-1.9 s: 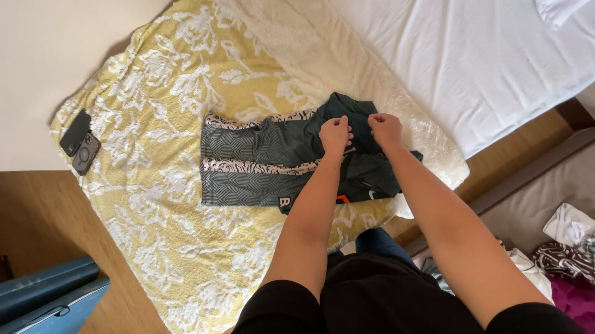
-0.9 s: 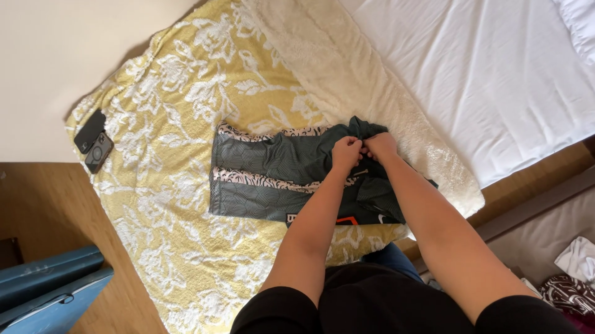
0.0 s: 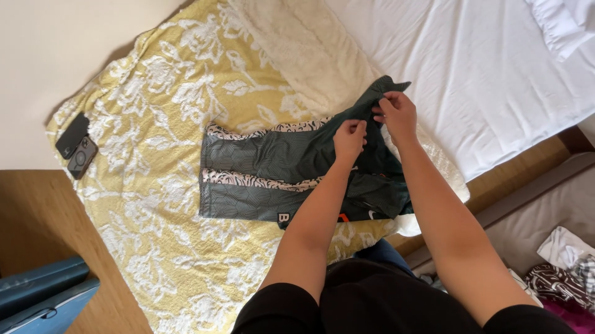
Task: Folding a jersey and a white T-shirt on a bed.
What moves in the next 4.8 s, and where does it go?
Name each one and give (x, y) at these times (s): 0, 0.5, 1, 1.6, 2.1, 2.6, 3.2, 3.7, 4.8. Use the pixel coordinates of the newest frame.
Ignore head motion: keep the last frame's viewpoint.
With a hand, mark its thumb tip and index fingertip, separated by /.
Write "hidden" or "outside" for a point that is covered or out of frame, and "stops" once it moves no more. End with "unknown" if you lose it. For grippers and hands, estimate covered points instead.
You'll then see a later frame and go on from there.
dark green basketball jersey: (311, 165) (313, 167) (311, 175) (314, 171) (316, 163) (304, 173) (326, 160) (320, 158) (318, 147)
left hand: (365, 122)/(363, 125) (366, 111)/(367, 115) (371, 119)/(368, 120) (381, 112)/(378, 104) (379, 133)/(383, 129) (335, 141)/(338, 140) (288, 131)/(292, 133) (266, 123)/(269, 125) (220, 133)/(219, 130)
right hand: (383, 99)/(383, 95) (387, 119)/(390, 115) (393, 121)/(391, 121) (401, 116)/(409, 107) (409, 147)/(406, 152) (361, 148)/(361, 146) (333, 121)/(332, 126) (336, 109)/(333, 116) (255, 123)/(257, 131)

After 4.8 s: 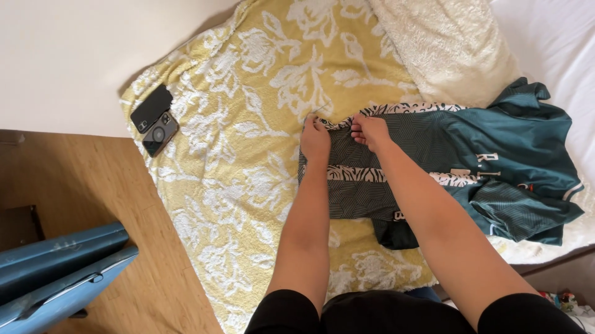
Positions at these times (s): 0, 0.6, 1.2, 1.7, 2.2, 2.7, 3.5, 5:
dark green basketball jersey: (432, 156) (441, 157) (417, 156) (416, 166) (399, 166) (403, 174) (394, 173) (413, 164)
left hand: (317, 121)/(313, 116) (311, 109)/(309, 110) (370, 121)/(370, 119) (423, 127)/(425, 126) (481, 105)/(482, 105) (480, 108)/(478, 104) (452, 116)/(450, 115) (410, 174)/(408, 172)
right hand: (355, 115)/(355, 124) (362, 104)/(361, 108) (434, 117)/(432, 112) (505, 126)/(499, 123) (512, 113)/(504, 117) (529, 96)/(524, 96) (494, 122)/(506, 118) (496, 202)/(496, 201)

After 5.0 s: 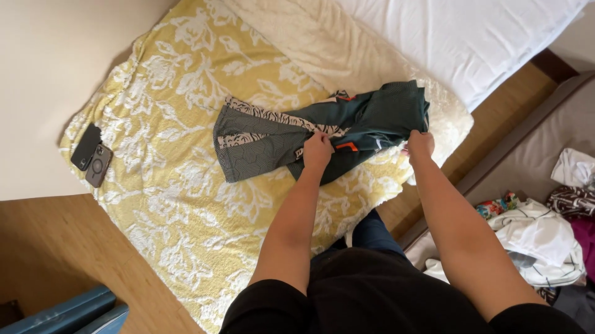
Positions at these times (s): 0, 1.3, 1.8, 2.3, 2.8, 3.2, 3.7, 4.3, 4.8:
dark green basketball jersey: (330, 128) (331, 120) (328, 117) (334, 115) (338, 114) (329, 119) (342, 119) (333, 128) (329, 129)
left hand: (326, 136)/(326, 136) (366, 93)/(371, 90) (397, 94)/(391, 81) (403, 88)/(390, 83) (377, 71)/(366, 66) (361, 87)/(360, 83) (339, 108)/(341, 112) (284, 125)/(290, 117) (275, 128)/(273, 127)
right hand: (414, 133)/(417, 132) (416, 84)/(424, 73) (427, 74)/(420, 73) (447, 67)/(440, 66) (433, 73)/(443, 60) (415, 97)/(415, 82) (377, 108)/(374, 103) (312, 137)/(319, 127) (321, 134)/(321, 132)

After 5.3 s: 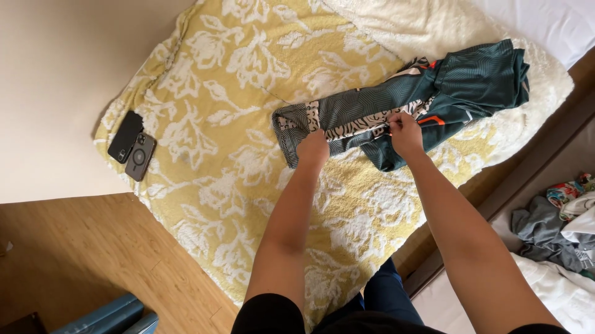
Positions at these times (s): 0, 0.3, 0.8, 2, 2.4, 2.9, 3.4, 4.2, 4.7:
dark green basketball jersey: (402, 100) (403, 102) (408, 102) (411, 101) (407, 104) (408, 104) (412, 99) (427, 96) (464, 94)
left hand: (322, 142)/(320, 137) (314, 151)/(313, 151) (312, 136)/(310, 134) (307, 120)/(320, 114) (323, 146)/(328, 149) (331, 133)/(333, 125) (334, 148)/(324, 143) (358, 124)/(354, 118) (436, 120)/(439, 103)
right hand: (392, 123)/(391, 120) (392, 125)/(392, 124) (388, 131)/(389, 125) (390, 132)/(389, 127) (384, 130)/(383, 124) (367, 128)/(364, 117) (358, 133)/(355, 124) (366, 110)/(357, 109) (422, 100)/(421, 79)

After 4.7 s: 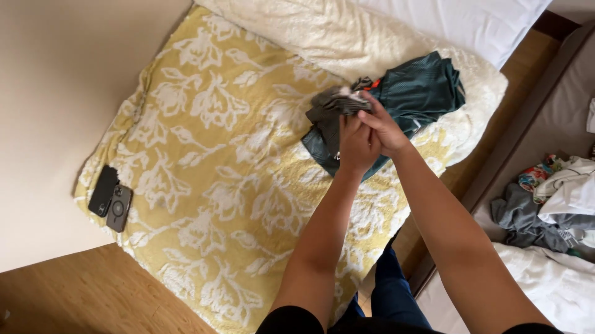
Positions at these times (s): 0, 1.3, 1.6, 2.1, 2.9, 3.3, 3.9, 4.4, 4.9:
dark green basketball jersey: (395, 100) (375, 114) (374, 113) (389, 115) (388, 119) (385, 125) (429, 136) (508, 130) (574, 93)
left hand: (376, 127)/(375, 112) (374, 133)/(369, 124) (357, 140)/(358, 132) (345, 132)/(337, 122) (339, 121)/(323, 124) (355, 116)/(357, 120) (412, 147)/(418, 133) (484, 141)/(493, 123) (498, 92)/(514, 74)
right hand: (362, 111)/(359, 93) (418, 114)/(426, 110) (384, 121)/(390, 128) (366, 129)/(366, 125) (341, 145)/(350, 130) (358, 132)/(364, 128) (450, 141)/(443, 114) (527, 107)/(507, 109) (577, 72)/(551, 68)

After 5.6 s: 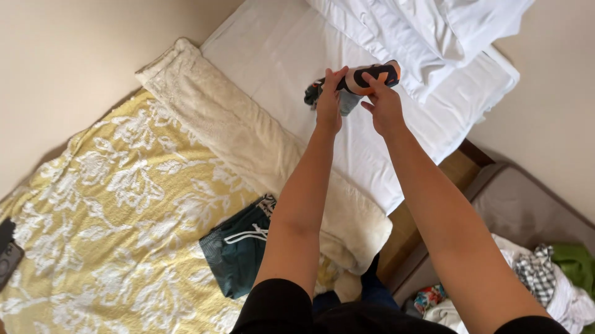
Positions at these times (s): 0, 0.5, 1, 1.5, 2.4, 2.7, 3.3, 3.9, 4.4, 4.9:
dark green basketball jersey: (353, 85) (336, 88) (329, 119) (322, 126) (346, 141) (346, 141) (346, 141) (348, 153) (357, 157) (361, 158)
left hand: (329, 73)/(347, 68) (340, 109)/(353, 108) (352, 158)/(343, 153) (319, 145)/(322, 141) (337, 118)/(324, 108) (341, 114)/(334, 101) (356, 139)/(345, 124) (343, 167)/(343, 170) (350, 163)/(346, 174) (346, 170)/(344, 175)
right hand: (374, 78)/(364, 73) (375, 112)/(366, 114) (359, 158)/(358, 156) (350, 148)/(344, 140) (338, 129)/(336, 113) (332, 136)/(333, 115) (348, 176)/(347, 156) (369, 162)/(377, 157) (365, 159)/(371, 159) (376, 158)/(381, 159)

